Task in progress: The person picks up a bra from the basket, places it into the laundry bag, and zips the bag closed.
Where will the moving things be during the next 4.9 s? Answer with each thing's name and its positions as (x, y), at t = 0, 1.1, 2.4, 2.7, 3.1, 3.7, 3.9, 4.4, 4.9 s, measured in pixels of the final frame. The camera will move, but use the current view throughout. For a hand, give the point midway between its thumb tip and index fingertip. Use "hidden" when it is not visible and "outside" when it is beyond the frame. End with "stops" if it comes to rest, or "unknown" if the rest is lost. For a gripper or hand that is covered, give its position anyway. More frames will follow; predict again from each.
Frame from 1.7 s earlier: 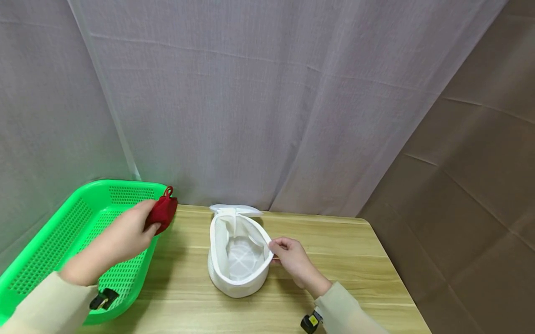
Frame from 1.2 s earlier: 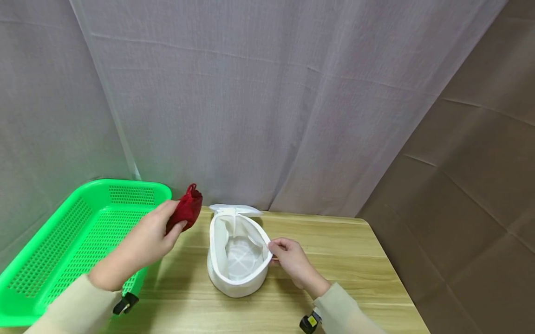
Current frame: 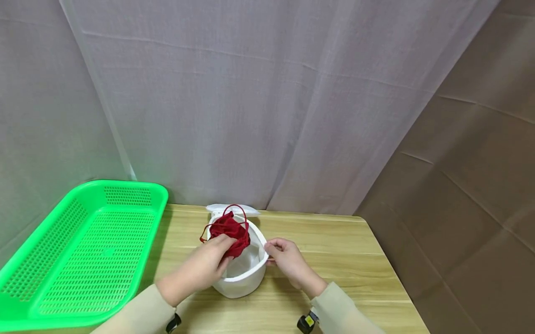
red bra: (231, 234) (238, 248) (231, 254) (233, 254) (234, 258) (226, 252) stops
white mesh laundry bag: (238, 262) (237, 260) (236, 260) (237, 260) (236, 261) (228, 258) stops
left hand: (246, 248) (249, 259) (222, 245) (225, 247) (230, 243) (212, 226) (209, 227) (203, 222) (203, 220)
right hand: (273, 245) (273, 246) (273, 247) (273, 248) (274, 247) (279, 240) stops

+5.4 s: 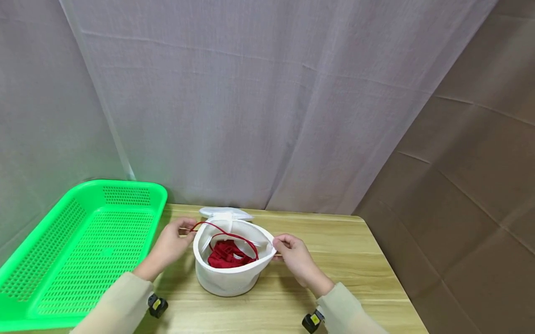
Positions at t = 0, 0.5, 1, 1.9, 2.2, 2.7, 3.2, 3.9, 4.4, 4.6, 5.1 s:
left hand: (205, 228) (202, 226) (204, 215) (227, 230) (229, 234) (229, 236) (224, 225) (216, 213) (213, 202) (211, 203) (213, 207)

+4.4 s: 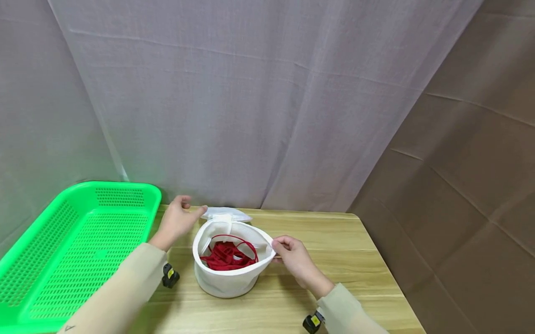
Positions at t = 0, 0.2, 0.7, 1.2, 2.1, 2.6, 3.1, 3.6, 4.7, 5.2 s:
left hand: (208, 202) (206, 203) (207, 207) (210, 212) (206, 207) (206, 206) (205, 206) (209, 209) (207, 235) (208, 246)

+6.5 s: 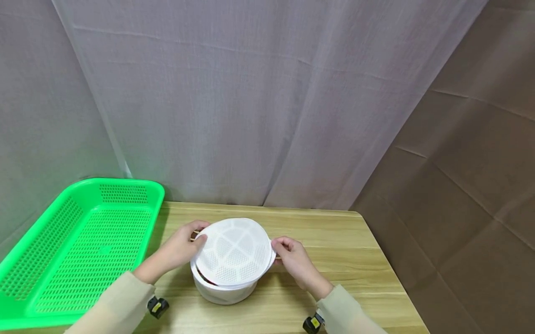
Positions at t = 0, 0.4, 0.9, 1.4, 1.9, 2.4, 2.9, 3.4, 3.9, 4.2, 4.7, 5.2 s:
white mesh laundry bag: (232, 261) (234, 262) (233, 262) (236, 263) (235, 276) (228, 282) (225, 283) (224, 282) (222, 282) (220, 279) (221, 274) (224, 281)
left hand: (219, 230) (223, 234) (219, 233) (227, 232) (235, 235) (235, 236) (235, 235) (234, 234) (230, 235) (226, 234) (225, 231) (238, 238)
right hand: (280, 243) (280, 244) (280, 244) (282, 233) (263, 235) (260, 242) (258, 247) (260, 248) (264, 247) (266, 248) (269, 243) (262, 237)

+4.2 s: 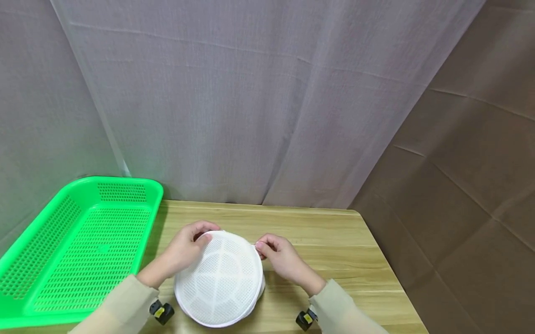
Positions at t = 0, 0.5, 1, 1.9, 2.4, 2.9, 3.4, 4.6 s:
white mesh laundry bag: (219, 278) (220, 273) (223, 280) (215, 273) (217, 267) (224, 270) (224, 275) (222, 281)
left hand: (225, 233) (224, 230) (237, 237) (225, 232) (220, 226) (230, 231) (236, 233) (232, 237)
right hand: (265, 247) (268, 242) (261, 236) (263, 243) (268, 240) (270, 236) (267, 238) (267, 243)

